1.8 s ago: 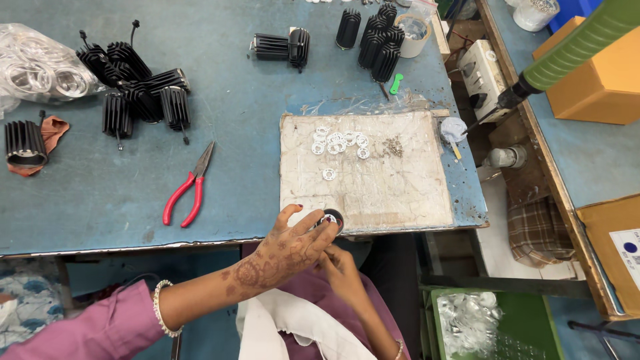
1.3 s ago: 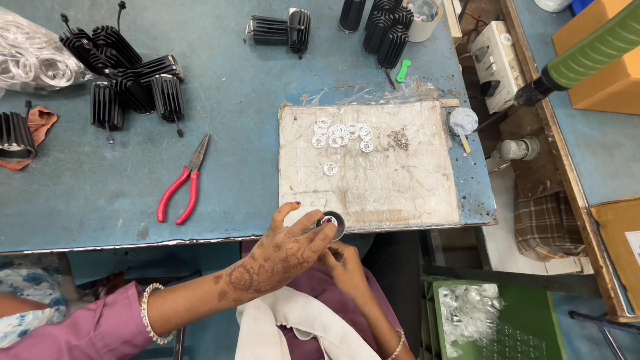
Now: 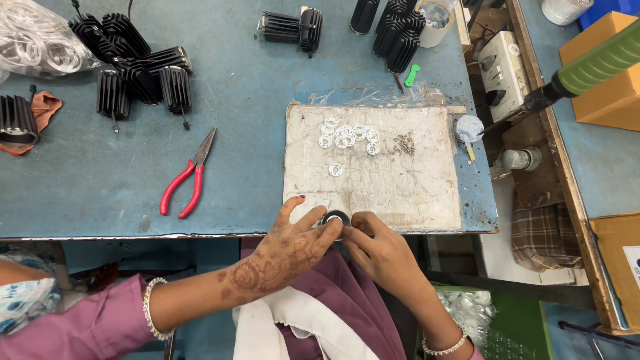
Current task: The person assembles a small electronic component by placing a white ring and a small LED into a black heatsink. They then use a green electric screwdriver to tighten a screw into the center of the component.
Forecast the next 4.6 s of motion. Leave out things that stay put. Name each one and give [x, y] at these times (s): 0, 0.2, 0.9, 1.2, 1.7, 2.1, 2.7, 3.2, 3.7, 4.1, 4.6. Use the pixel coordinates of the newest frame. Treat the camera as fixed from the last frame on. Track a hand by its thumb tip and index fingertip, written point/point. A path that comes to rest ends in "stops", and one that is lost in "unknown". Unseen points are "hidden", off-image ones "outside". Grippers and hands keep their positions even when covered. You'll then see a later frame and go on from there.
left hand: [321, 240]/[336, 221] [325, 241]/[337, 218] [347, 251]/[335, 217] [320, 240]/[328, 214] [320, 231]/[328, 217] [324, 233]/[327, 225] [329, 235]/[329, 215] [331, 227]/[330, 219] [329, 224]/[338, 206] [329, 231]/[328, 214] [333, 222]/[339, 205]
right hand: [345, 244]/[341, 227] [347, 245]/[344, 227] [328, 235]/[334, 208] [321, 241]/[331, 208] [319, 246]/[330, 211] [321, 247]/[333, 213] [323, 249]/[335, 212] [323, 245]/[337, 209] [324, 242]/[337, 211] [323, 241]/[335, 208] [328, 239]/[340, 205]

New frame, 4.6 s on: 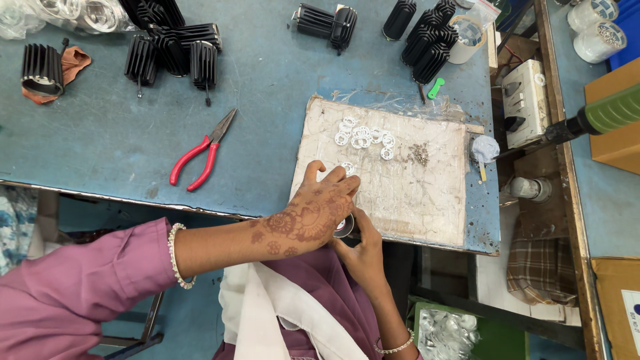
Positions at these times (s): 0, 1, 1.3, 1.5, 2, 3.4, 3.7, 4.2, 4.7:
black finned cylindrical heatsink: [344, 226] [339, 226] [341, 227] [343, 228] [342, 229] [341, 229] [341, 231] [346, 240] [339, 226]
left hand: [336, 222]/[345, 206] [332, 262]/[332, 229] [334, 256]/[335, 228] [329, 252]/[335, 229] [327, 244]/[331, 228] [334, 227]/[334, 218] [330, 231]/[333, 226] [336, 233]/[345, 223] [331, 254]/[337, 226]

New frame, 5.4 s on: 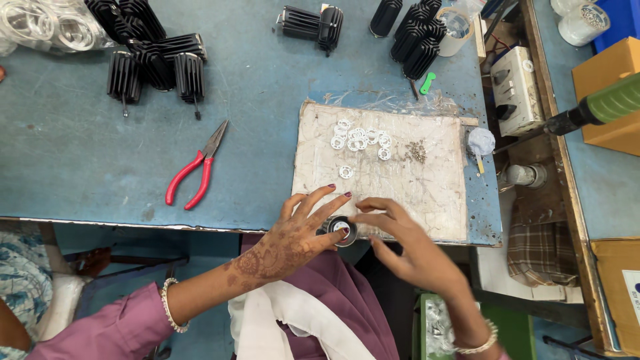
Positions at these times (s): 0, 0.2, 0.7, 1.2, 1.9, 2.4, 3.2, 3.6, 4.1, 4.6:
small white ring with LED: [341, 229] [343, 226] [347, 228] [349, 230] [358, 234] [361, 234] [352, 228] [349, 232] [345, 230] [343, 226]
left hand: [332, 246]/[342, 235] [333, 242]/[341, 229] [341, 238]/[346, 226] [346, 251]/[335, 210] [356, 248]/[334, 220] [355, 252]/[348, 221] [337, 242]/[352, 229] [333, 245]/[346, 235] [332, 245]/[340, 233] [329, 238]/[336, 227]
right hand: [368, 245]/[355, 216] [365, 227]/[346, 216] [360, 234]/[352, 221] [366, 233]/[364, 228] [367, 243]/[371, 236] [362, 240]/[370, 235] [373, 237]/[360, 216] [357, 249]/[348, 226] [353, 248]/[349, 224] [341, 248]/[347, 199]

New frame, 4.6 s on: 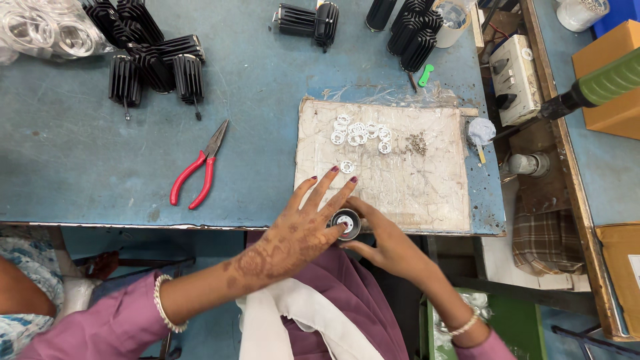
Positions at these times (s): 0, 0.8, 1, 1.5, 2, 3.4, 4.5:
left hand: [331, 236]/[338, 224] [332, 232]/[343, 211] [336, 221]/[335, 218] [336, 220]/[336, 211] [319, 240]/[329, 224] [330, 217]/[329, 213] [326, 231]/[335, 213]
right hand: [344, 245]/[348, 196] [333, 240]/[332, 204] [331, 238]/[333, 202] [331, 235]/[346, 200] [316, 246]/[310, 238] [327, 244]/[330, 237] [326, 240]/[329, 233]

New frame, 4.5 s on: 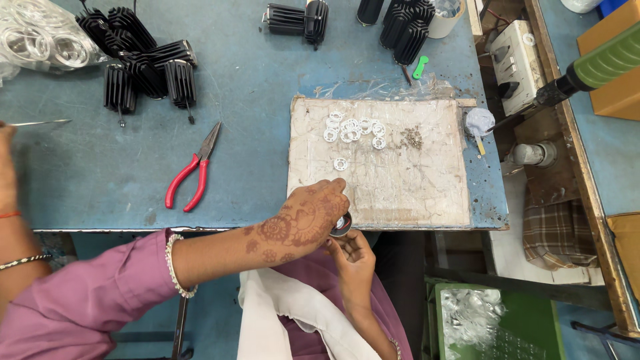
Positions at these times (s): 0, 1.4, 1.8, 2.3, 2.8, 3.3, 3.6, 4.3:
black finned cylindrical heatsink: [340, 224] [343, 229] [344, 233] [353, 230] [349, 232] [348, 240] [349, 238] [341, 229]
small white ring with LED: [339, 223] [342, 228] [343, 228] [345, 230] [347, 231] [343, 239] [341, 236] [336, 227]
left hand: [328, 231]/[337, 212] [336, 233]/[345, 215] [348, 226]/[352, 215] [357, 226]/[361, 212] [348, 228]/[351, 215] [335, 236]/[337, 223] [338, 233]/[338, 222] [322, 250]/[335, 229]
right hand: [330, 239]/[332, 233] [332, 247]/[332, 238] [355, 239]/[355, 225] [362, 234]/[356, 221] [341, 251]/[354, 207] [334, 250]/[340, 218] [335, 248]/[341, 214] [328, 244]/[335, 212]

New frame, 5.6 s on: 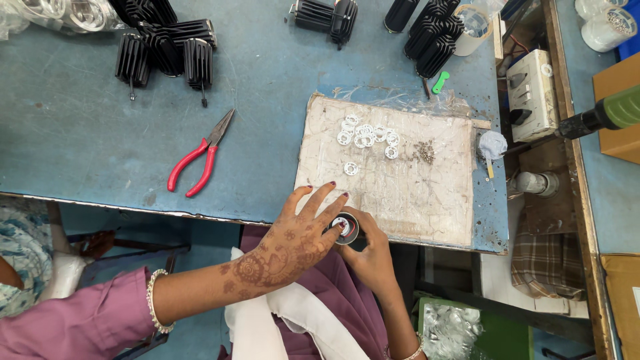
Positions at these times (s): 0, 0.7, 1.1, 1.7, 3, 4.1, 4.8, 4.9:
black finned cylindrical heatsink: [346, 229] [351, 221] [356, 215] [360, 216] [360, 218] [350, 210] [348, 206] [348, 206]
small white ring with LED: [342, 227] [349, 219] [354, 213] [356, 214] [358, 216] [355, 207] stops
green electric screwdriver: [613, 111] [613, 111] outside [582, 178] [489, 217] [518, 221] [555, 195] [555, 194]
left hand: [327, 243]/[341, 223] [334, 232]/[345, 215] [336, 229]/[349, 213] [341, 229]/[352, 215] [342, 231]/[355, 214] [358, 229]/[350, 189] [366, 216]/[367, 197] [367, 214]/[368, 200]
right hand: [334, 242]/[343, 210] [619, 170]/outside outside outside/[586, 154] outside/[502, 179] outside/[504, 183] outside/[523, 186] outside/[529, 186]

